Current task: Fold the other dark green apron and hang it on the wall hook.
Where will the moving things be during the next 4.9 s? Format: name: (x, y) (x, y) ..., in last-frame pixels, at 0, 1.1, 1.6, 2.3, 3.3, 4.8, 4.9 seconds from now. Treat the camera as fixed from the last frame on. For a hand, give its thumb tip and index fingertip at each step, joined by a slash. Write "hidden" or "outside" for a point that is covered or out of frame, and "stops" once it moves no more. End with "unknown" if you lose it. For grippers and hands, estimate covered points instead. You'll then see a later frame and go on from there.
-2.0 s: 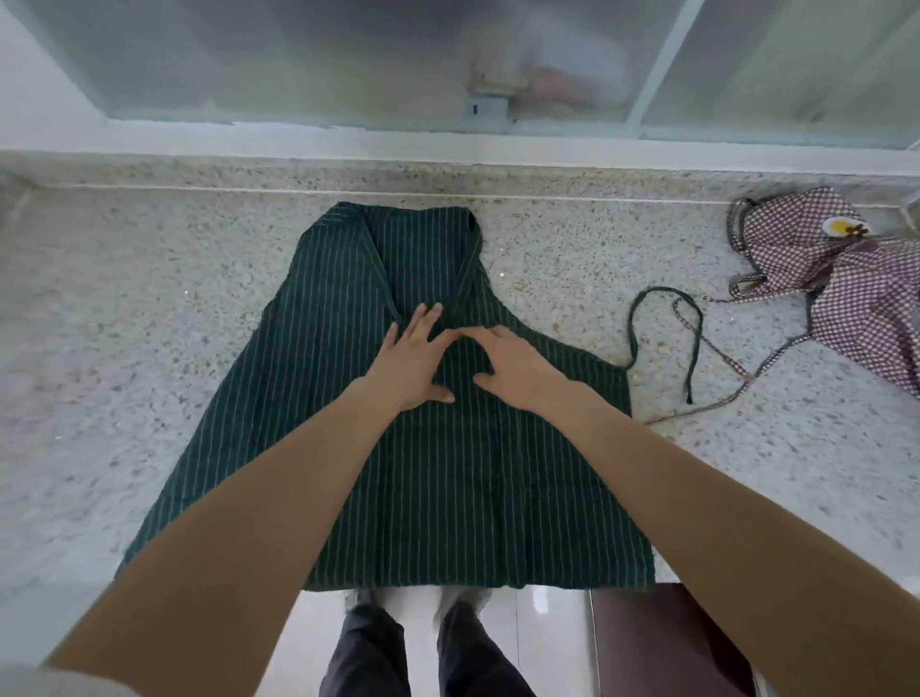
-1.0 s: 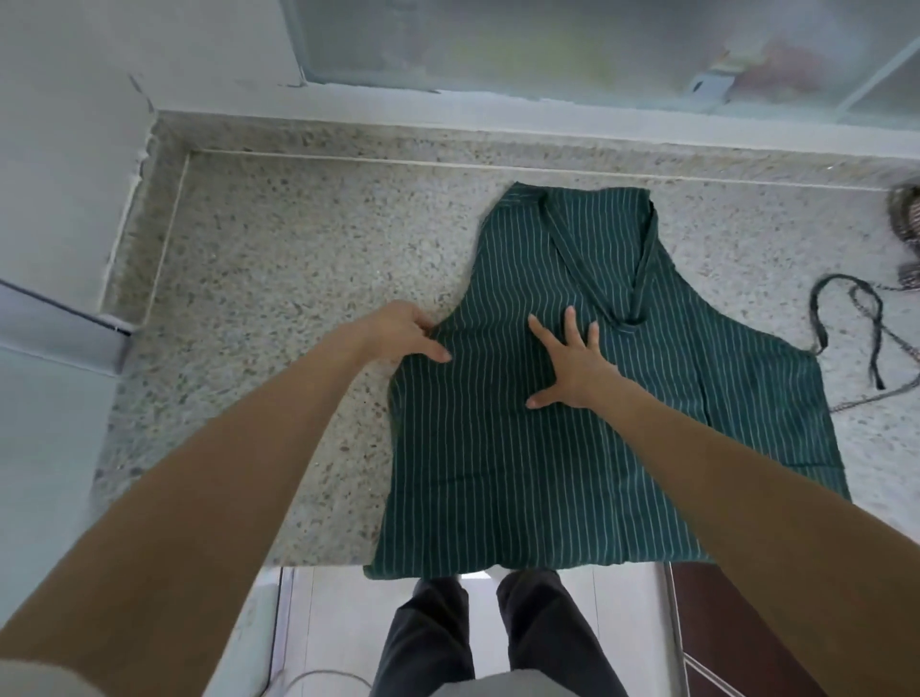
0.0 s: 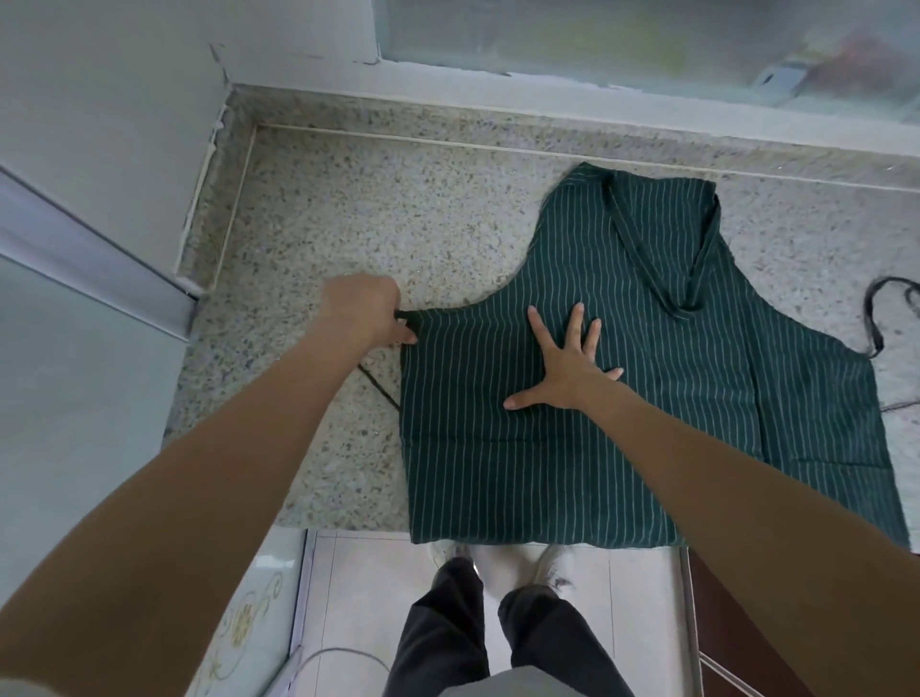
dark green striped apron: (640, 381) (663, 412) (662, 442) (634, 472) (733, 478) (765, 425) (764, 428)
left hand: (418, 335)/(384, 326) (438, 422)/(394, 391) (453, 496)/(443, 459) (430, 596)/(450, 507) (630, 526)/(645, 441) (670, 442)/(630, 425) (679, 443)/(637, 427)
right hand: (507, 412)/(529, 310) (530, 485)/(555, 398) (532, 517)/(553, 425) (469, 552)/(530, 461) (779, 530)/(771, 511) (845, 490)/(852, 486) (845, 490)/(836, 499)

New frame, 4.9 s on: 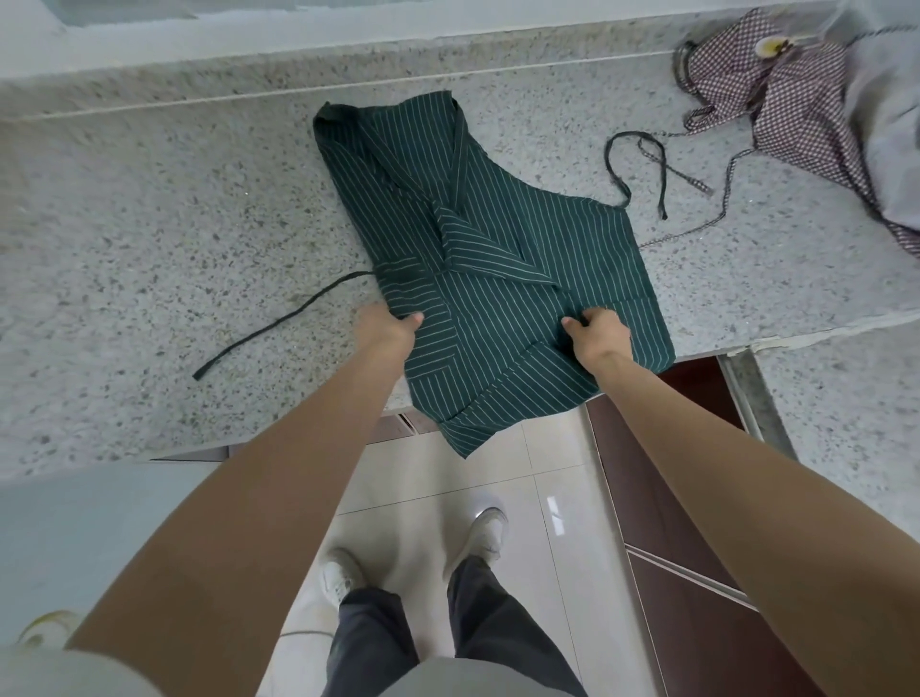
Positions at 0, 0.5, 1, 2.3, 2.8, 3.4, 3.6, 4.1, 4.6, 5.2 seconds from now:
dark green striped apron: (492, 280) (487, 280) (486, 288) (476, 319) (467, 322) (461, 292) (463, 280) (454, 265) (476, 246) (505, 268)
left hand: (421, 312)/(397, 313) (435, 323)/(375, 286) (409, 340)/(390, 299) (444, 476)/(464, 446) (406, 368)/(409, 323) (384, 225)/(369, 213) (365, 191)/(350, 195) (378, 184)/(365, 187) (403, 153)/(375, 143) (512, 216)/(486, 201)
right hand: (567, 315)/(573, 329) (583, 325)/(571, 329) (538, 384)/(534, 327) (506, 448)/(500, 419) (503, 406)/(499, 359) (473, 234)/(468, 211) (448, 222)/(452, 189) (452, 190)/(449, 184) (522, 159)/(509, 159) (565, 200)/(568, 207)

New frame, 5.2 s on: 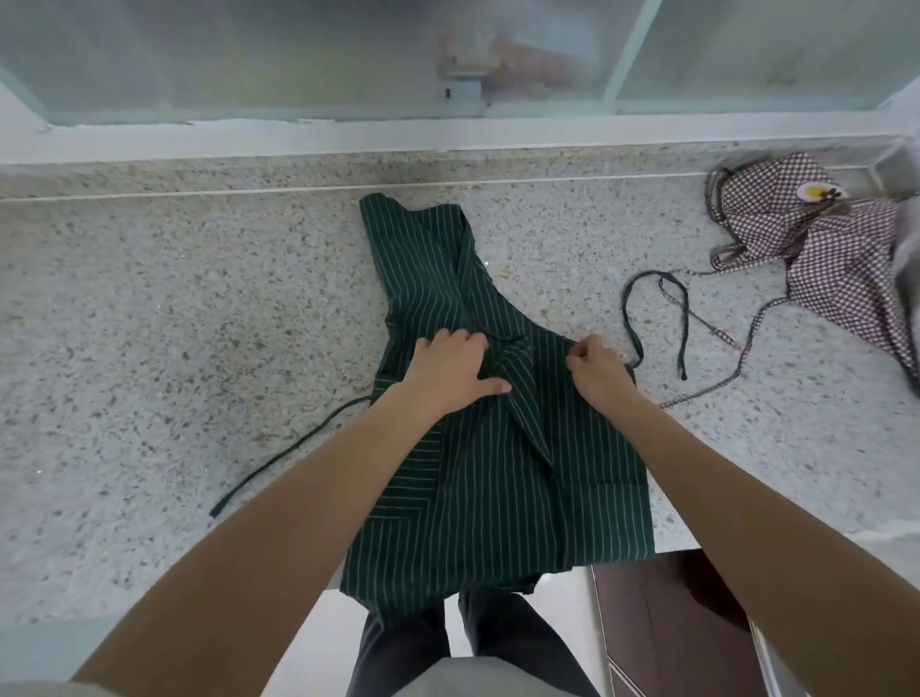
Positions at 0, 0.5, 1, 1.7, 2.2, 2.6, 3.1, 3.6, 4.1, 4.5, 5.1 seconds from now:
dark green striped apron: (496, 424) (523, 439) (533, 427) (523, 415) (521, 416) (525, 420) (513, 426) (501, 435) (502, 424) (502, 416) (508, 425)
left hand: (507, 380)/(482, 348) (595, 351)/(587, 366) (571, 339)/(591, 322) (568, 351)/(574, 324) (579, 347)/(557, 329) (518, 350)/(523, 326) (438, 412)/(423, 378) (418, 446)/(386, 426) (419, 443)/(394, 436) (422, 425)/(375, 414) (401, 425)/(382, 424)
right hand: (570, 354)/(574, 355) (608, 332)/(566, 349) (600, 372)/(595, 348) (611, 367)/(618, 369) (613, 370)/(618, 356) (598, 382)/(592, 359) (598, 443)/(618, 466) (629, 447)/(627, 452) (624, 428)/(625, 429) (617, 420)/(618, 418) (613, 455)/(615, 448)

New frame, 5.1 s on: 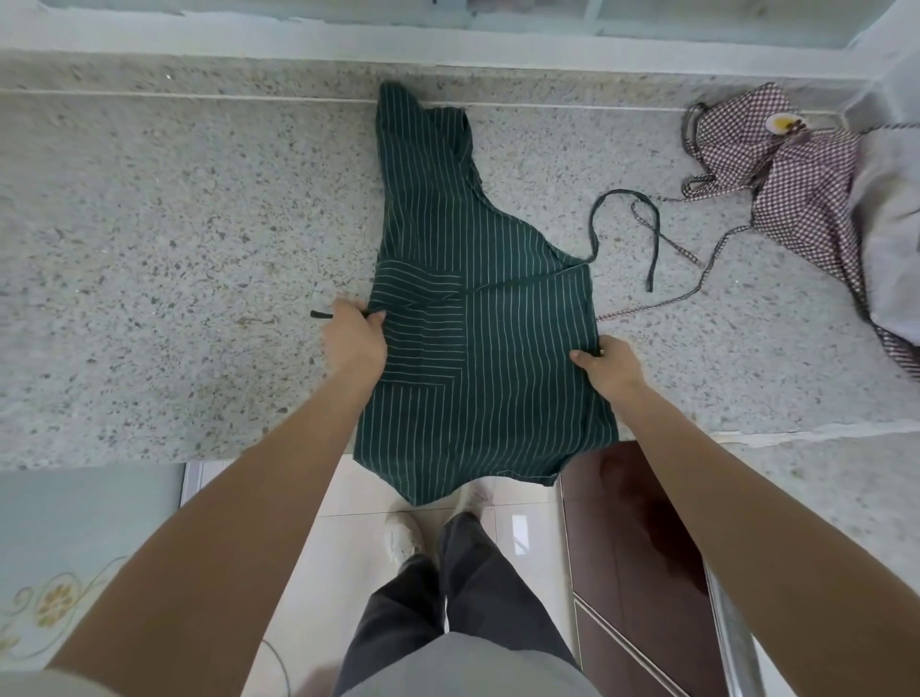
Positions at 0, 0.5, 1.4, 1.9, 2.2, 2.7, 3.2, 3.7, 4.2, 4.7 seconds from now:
left hand: (375, 305)/(358, 308) (381, 348)/(344, 330) (392, 393)/(377, 323) (373, 367)/(339, 354) (350, 393)/(330, 353) (447, 429)/(428, 342) (448, 434)/(429, 338) (438, 394)/(424, 316) (434, 291)/(420, 235) (407, 164)/(391, 186)
right hand: (575, 349)/(577, 348) (569, 368)/(575, 348) (574, 384)/(568, 376) (591, 375)/(593, 373) (614, 410)/(611, 392) (588, 408)/(594, 369) (592, 414)/(602, 396) (583, 367)/(578, 339) (555, 291)/(554, 255) (481, 189)/(499, 180)

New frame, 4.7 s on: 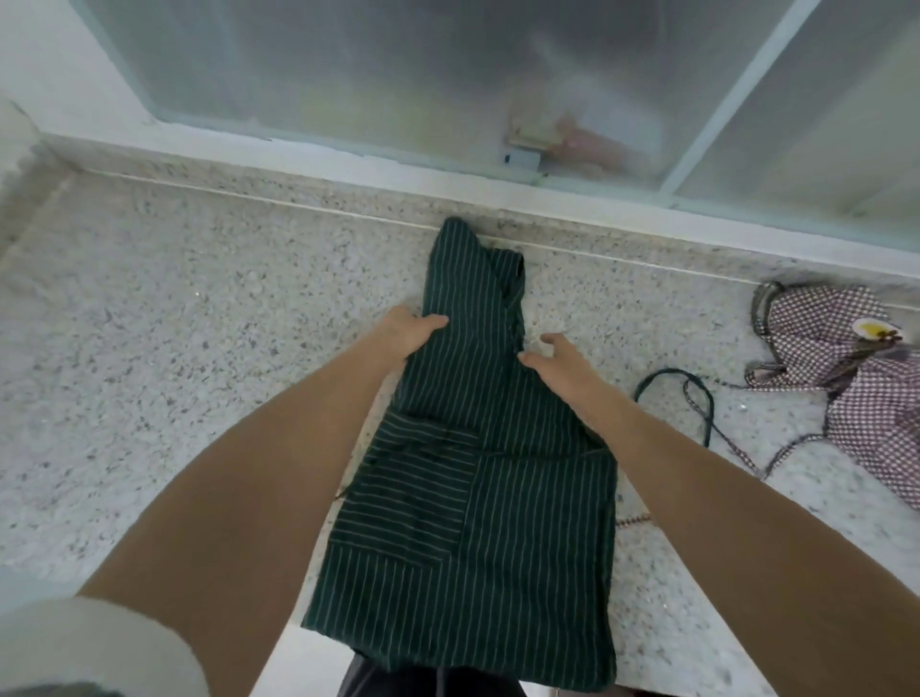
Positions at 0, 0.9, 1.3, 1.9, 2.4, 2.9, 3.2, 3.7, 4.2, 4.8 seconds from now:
dark green striped apron: (482, 467) (471, 416) (472, 411) (470, 414) (470, 420) (466, 418) (467, 418) (468, 416) (467, 418) (473, 429)
left hand: (447, 314)/(428, 323) (451, 215)/(444, 204) (455, 169)/(454, 173) (448, 184)/(439, 160) (455, 193)/(457, 169) (449, 214)/(449, 175) (457, 191)/(461, 182) (449, 173)/(436, 159) (423, 164)/(407, 144) (417, 284)/(399, 270)
right hand: (518, 349)/(542, 333) (544, 211)/(537, 230) (565, 123)/(557, 115) (583, 139)/(564, 176) (511, 218)/(535, 114) (540, 106)/(528, 99) (506, 142)/(530, 113) (494, 190)/(503, 169) (488, 195)/(506, 153) (502, 312)/(532, 303)

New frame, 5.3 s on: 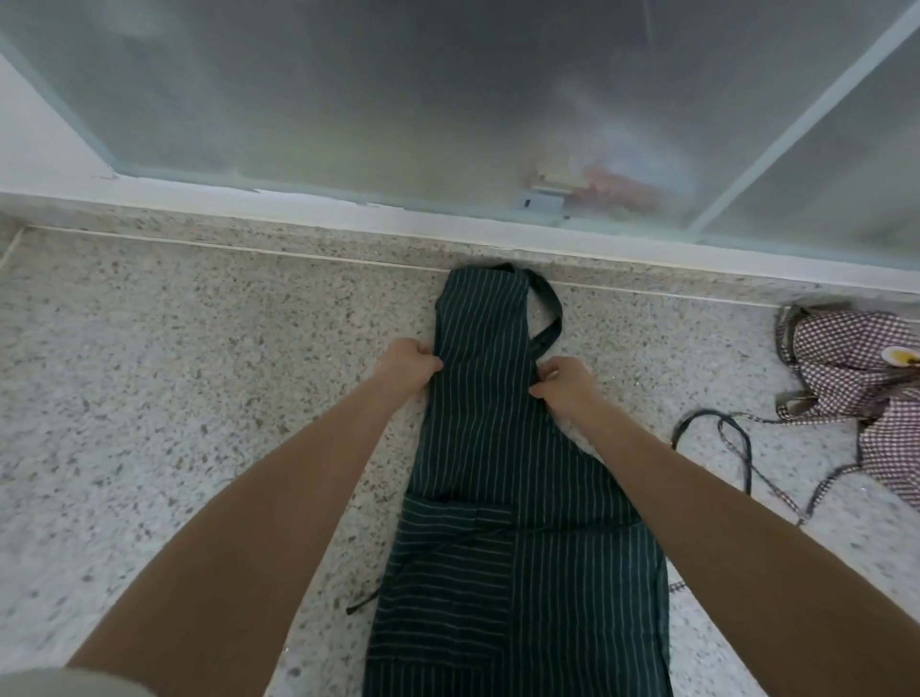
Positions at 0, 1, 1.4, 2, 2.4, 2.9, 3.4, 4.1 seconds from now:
dark green striped apron: (515, 503) (508, 490) (510, 493) (506, 524) (495, 542) (519, 613) (515, 599) (519, 664)
left hand: (442, 361)/(434, 362) (449, 364)/(459, 270) (445, 358)/(431, 268) (443, 427)/(435, 320) (465, 476)/(477, 430) outside/(468, 673) outside/(474, 668) outside/(476, 670)
right hand: (531, 389)/(534, 381) (499, 374)/(507, 283) (514, 365)/(511, 288) (474, 417)/(500, 335) (515, 530)/(523, 471) outside outside outside

